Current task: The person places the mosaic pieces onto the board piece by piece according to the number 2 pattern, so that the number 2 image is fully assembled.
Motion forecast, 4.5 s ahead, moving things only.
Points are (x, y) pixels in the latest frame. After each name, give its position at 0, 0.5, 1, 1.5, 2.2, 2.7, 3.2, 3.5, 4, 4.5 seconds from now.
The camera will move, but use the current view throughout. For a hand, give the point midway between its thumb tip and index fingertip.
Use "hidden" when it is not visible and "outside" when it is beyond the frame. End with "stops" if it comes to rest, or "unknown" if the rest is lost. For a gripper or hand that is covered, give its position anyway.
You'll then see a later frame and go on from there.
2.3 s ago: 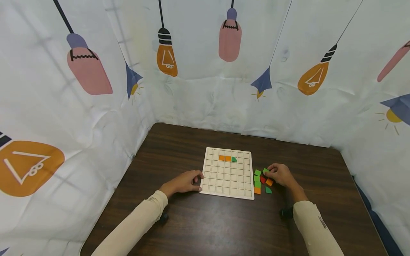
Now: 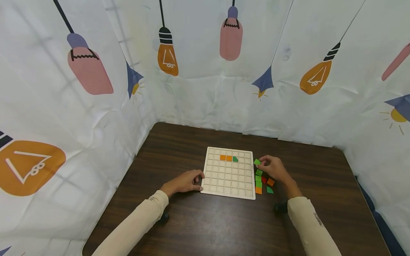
light green square tile: (258, 163) (244, 161) (236, 164) stops
right hand: (253, 165) (240, 164) (232, 167) (230, 168) (230, 167) (231, 167) (238, 165) (246, 165) (257, 175) (263, 189)

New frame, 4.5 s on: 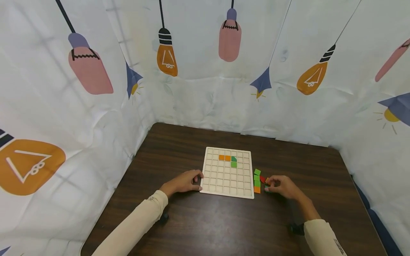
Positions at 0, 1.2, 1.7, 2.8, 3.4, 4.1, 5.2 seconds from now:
dark green quarter-circle tile: (267, 188) (266, 188) (266, 188) (267, 188) (267, 186) (267, 185) (242, 171)
right hand: (261, 188) (261, 190) (261, 190) (261, 190) (261, 188) (262, 188) (236, 174)

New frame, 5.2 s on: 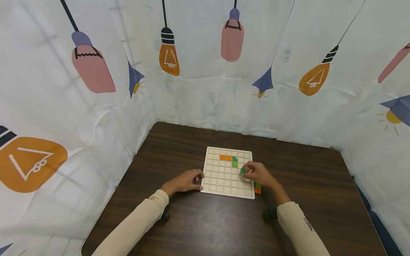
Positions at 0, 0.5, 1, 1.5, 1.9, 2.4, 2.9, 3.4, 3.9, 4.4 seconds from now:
dark green quarter-circle tile: (243, 171) (236, 169) stops
right hand: (237, 174) (229, 172) (228, 172) (229, 173) (229, 172) (228, 172) (228, 173) (243, 167) (258, 175) (263, 181)

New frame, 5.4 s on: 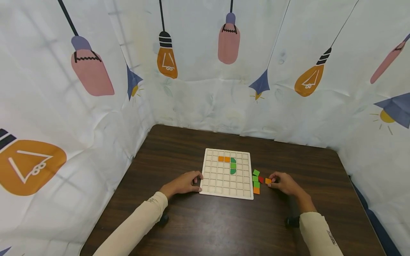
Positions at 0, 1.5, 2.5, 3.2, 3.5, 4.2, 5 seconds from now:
orange square tile: (268, 181) (266, 183) (266, 183) (267, 179) (265, 176) (244, 171) (229, 169)
right hand: (264, 184) (263, 186) (263, 185) (260, 181) (258, 179) (239, 173) (224, 172)

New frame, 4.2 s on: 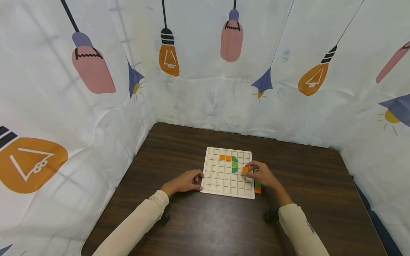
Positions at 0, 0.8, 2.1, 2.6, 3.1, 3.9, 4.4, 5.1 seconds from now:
orange square tile: (245, 170) (230, 168) stops
right hand: (240, 172) (225, 171) (243, 166) (256, 172) (256, 176) (257, 179) (257, 177) (254, 176)

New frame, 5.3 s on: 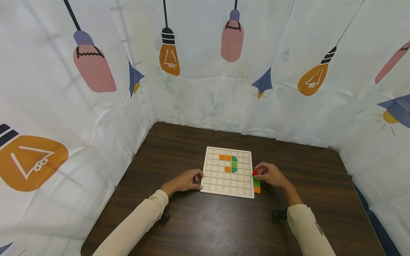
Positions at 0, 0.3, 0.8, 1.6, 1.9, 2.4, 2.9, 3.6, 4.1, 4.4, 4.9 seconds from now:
red quarter-circle tile: (255, 173) (249, 171) (238, 169) (225, 167) (222, 168) stops
right hand: (250, 175) (244, 174) (233, 171) (219, 169) (216, 170) (215, 170) (216, 170) (223, 168) (243, 168) (250, 171) (252, 171)

